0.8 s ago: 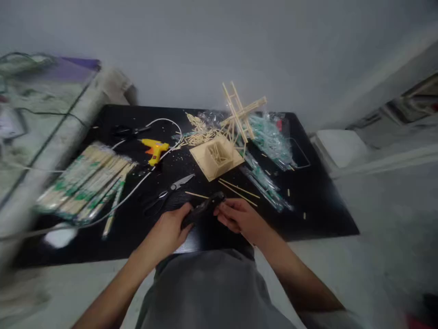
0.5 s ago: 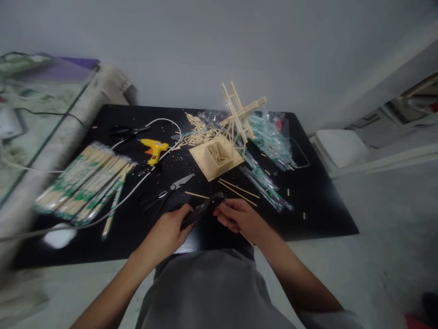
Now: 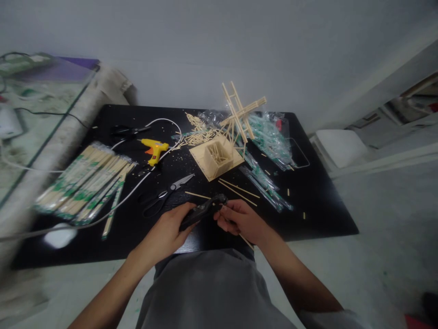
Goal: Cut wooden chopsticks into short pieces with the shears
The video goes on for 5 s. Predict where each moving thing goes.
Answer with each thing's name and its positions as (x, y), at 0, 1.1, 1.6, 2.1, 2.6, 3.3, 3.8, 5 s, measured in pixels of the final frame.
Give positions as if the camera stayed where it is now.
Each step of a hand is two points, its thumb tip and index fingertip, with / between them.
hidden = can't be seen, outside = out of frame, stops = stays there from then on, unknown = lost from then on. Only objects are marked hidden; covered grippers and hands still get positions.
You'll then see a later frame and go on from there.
black cutting shears: (203, 210) (197, 205) (198, 202) (199, 202) (184, 200) (167, 193) (176, 202) (162, 194)
wooden chopstick: (237, 229) (236, 227) (239, 211) (234, 207) (219, 202) (235, 212) (211, 203) (202, 208)
left hand: (195, 220)/(200, 215) (195, 213)/(193, 218) (180, 215)/(182, 211) (179, 214)/(183, 209) (182, 210)/(180, 213) (177, 204)/(174, 209) (184, 212)/(183, 217) (179, 207)/(175, 209)
right hand: (218, 205)/(216, 219) (220, 203)/(218, 217) (213, 205)/(208, 195) (209, 203)/(207, 200) (204, 202)/(205, 205) (227, 185)/(222, 178) (228, 196)/(235, 198) (249, 202)/(241, 203)

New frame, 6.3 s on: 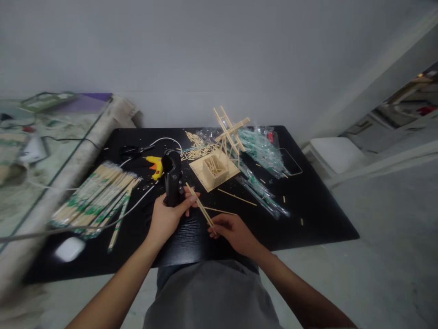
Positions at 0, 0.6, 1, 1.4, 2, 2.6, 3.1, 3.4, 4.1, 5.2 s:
black cutting shears: (172, 179) (166, 173) (145, 178) (146, 179) (168, 132) (200, 151) (202, 154) (203, 154) stops
wooden chopstick: (201, 207) (195, 203) (191, 210) (197, 201) (235, 156) (228, 150) hidden hidden hidden hidden
wooden chopstick: (200, 208) (203, 205) (211, 198) stops
left hand: (197, 195)/(193, 193) (189, 186)/(184, 189) (175, 188)/(171, 188) (175, 187)/(172, 186) (182, 149)/(181, 156) (189, 165)/(188, 150) (190, 170)/(190, 157) (191, 169)/(191, 155) (189, 172)/(187, 167) (182, 171)/(183, 166)
right hand: (210, 227)/(208, 227) (211, 222)/(209, 226) (226, 205)/(223, 204) (211, 217)/(212, 208) (228, 130)/(220, 134) (219, 137)/(219, 145) (219, 139)/(220, 149) (217, 140)/(222, 148) (219, 144)/(225, 146) (222, 148)/(227, 147)

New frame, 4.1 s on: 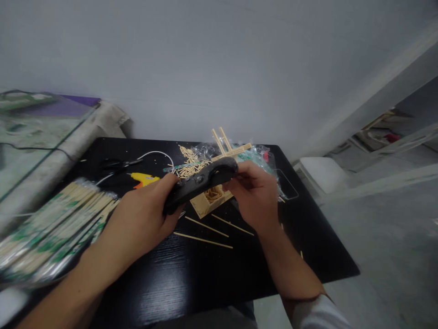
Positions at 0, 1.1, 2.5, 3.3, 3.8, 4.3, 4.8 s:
right hand: (220, 175)/(226, 179) (223, 180)/(230, 180) (222, 175)/(234, 185) (221, 179)/(235, 186) (216, 179)/(232, 185) stops

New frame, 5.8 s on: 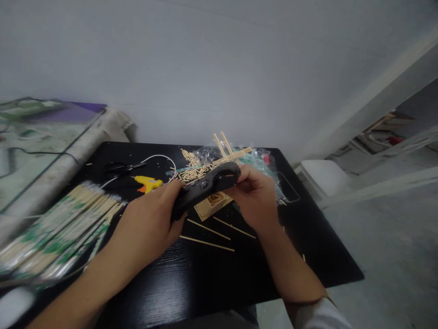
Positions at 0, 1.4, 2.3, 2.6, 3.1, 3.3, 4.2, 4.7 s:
black cutting shears: (204, 186) (182, 162) (173, 159) (172, 160) (180, 160) stops
left hand: (180, 206)/(182, 198) (191, 191)/(187, 195) (192, 194)/(188, 197) (193, 192)/(190, 194) (195, 189)/(190, 198) (195, 188)/(187, 201) (196, 191)/(194, 191) (196, 191)/(195, 194)
right hand: (216, 184)/(234, 188) (190, 202)/(199, 199) (189, 205)/(201, 201) (190, 204)/(201, 201) (190, 203)/(202, 200) (190, 204)/(202, 200) (204, 191)/(197, 187) (196, 194)/(206, 186)

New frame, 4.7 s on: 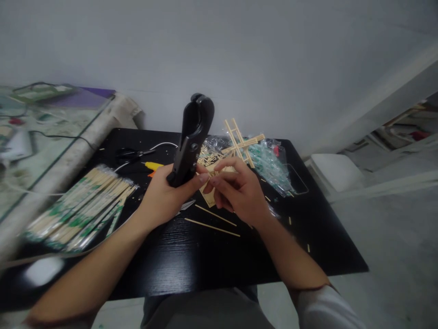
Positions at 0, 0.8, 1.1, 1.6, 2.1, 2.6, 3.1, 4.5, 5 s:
black cutting shears: (192, 143) (191, 140) (190, 139) (186, 177) (153, 204) (140, 198) (167, 182) (212, 186) (211, 183)
wooden chopstick: (209, 177) (208, 178) (207, 180) (241, 223) (204, 228) (187, 233) (196, 224) (213, 209) (214, 209)
wooden chopstick: (216, 215) (216, 215) (216, 215) (216, 215) (216, 215) (214, 214) (203, 224) (215, 213) (216, 213)
left hand: (208, 175)/(206, 179) (205, 176)/(201, 180) (205, 178)/(202, 182) (200, 199)/(186, 218) (179, 223)/(174, 220) (165, 214)/(158, 217) (187, 200)/(181, 203) (217, 205)/(213, 202) (220, 206)/(215, 202)
right hand: (209, 177)/(217, 171) (206, 182)/(210, 180) (205, 184)/(211, 183) (245, 189)/(246, 186) (228, 232)/(235, 233) (227, 219)/(217, 215) (206, 239)/(202, 240) (209, 217)/(207, 222) (209, 218)/(208, 223)

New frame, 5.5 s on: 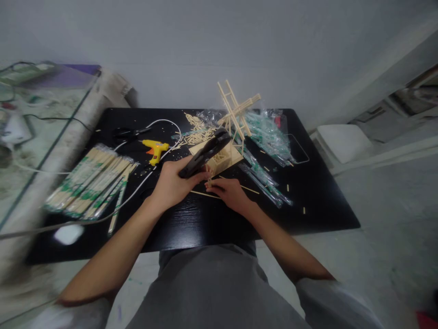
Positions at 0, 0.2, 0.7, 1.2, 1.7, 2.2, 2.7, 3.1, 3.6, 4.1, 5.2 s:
black cutting shears: (205, 154) (206, 157) (207, 161) (204, 159) (206, 164) (191, 156) (184, 178) (196, 178) (196, 179) (195, 180) (181, 184)
wooden chopstick: (209, 179) (209, 179) (209, 179) (209, 180) (209, 181) (211, 180) (211, 180) (210, 179) (209, 180) (209, 180) (208, 191)
wooden chopstick: (210, 181) (211, 180) (211, 181) (210, 182) (210, 182) (211, 183) (210, 184) (210, 183) (210, 183) (210, 184) (226, 188)
left hand: (209, 174)/(206, 174) (211, 175)/(204, 173) (211, 176)/(204, 175) (207, 175)/(203, 174) (210, 178)/(204, 175) (199, 174)/(195, 168) (165, 188)/(169, 166) (174, 189)/(181, 165) (172, 190)/(180, 174) (160, 189)/(173, 182) (184, 192)/(175, 193)
right hand: (206, 189)/(203, 188) (205, 190)/(203, 189) (206, 189)/(203, 186) (207, 184)/(200, 181) (207, 186)/(203, 184) (207, 186)/(204, 186) (206, 186)/(205, 186) (207, 185)/(205, 185) (208, 185)/(205, 186) (207, 186)/(205, 187) (228, 191)/(228, 191)

